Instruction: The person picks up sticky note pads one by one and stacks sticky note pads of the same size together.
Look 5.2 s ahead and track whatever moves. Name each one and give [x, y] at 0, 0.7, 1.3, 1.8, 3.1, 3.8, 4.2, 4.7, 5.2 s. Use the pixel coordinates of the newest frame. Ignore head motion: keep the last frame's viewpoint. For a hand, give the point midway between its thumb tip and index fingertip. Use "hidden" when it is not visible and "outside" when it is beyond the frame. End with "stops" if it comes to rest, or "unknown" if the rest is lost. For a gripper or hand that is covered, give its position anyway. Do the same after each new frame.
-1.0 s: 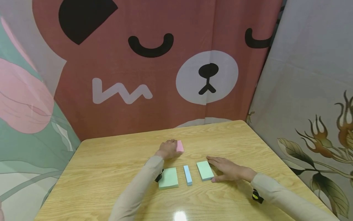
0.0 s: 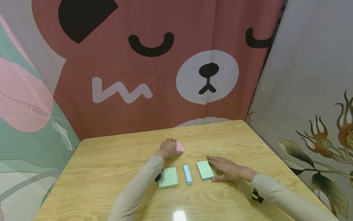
left hand: [181, 148] [181, 145] [179, 145] [179, 149] [176, 151] [175, 154] [176, 153] stops

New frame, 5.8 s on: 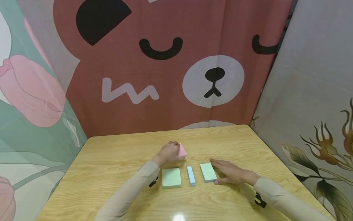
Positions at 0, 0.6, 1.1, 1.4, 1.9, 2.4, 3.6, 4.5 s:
pink sticky note pad: [180, 151] [181, 151] [184, 151] [186, 152] [188, 153] [192, 158] [204, 163] [210, 168]
left hand: [183, 154] [184, 154] [187, 154] [189, 155] [191, 156] [196, 160] [209, 165] [214, 170]

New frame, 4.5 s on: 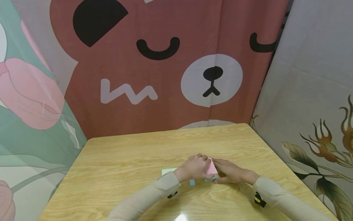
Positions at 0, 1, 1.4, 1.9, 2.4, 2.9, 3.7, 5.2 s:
left hand: [213, 169] [213, 172] [213, 172] [214, 172] [214, 171] [214, 171] [213, 173] [198, 157]

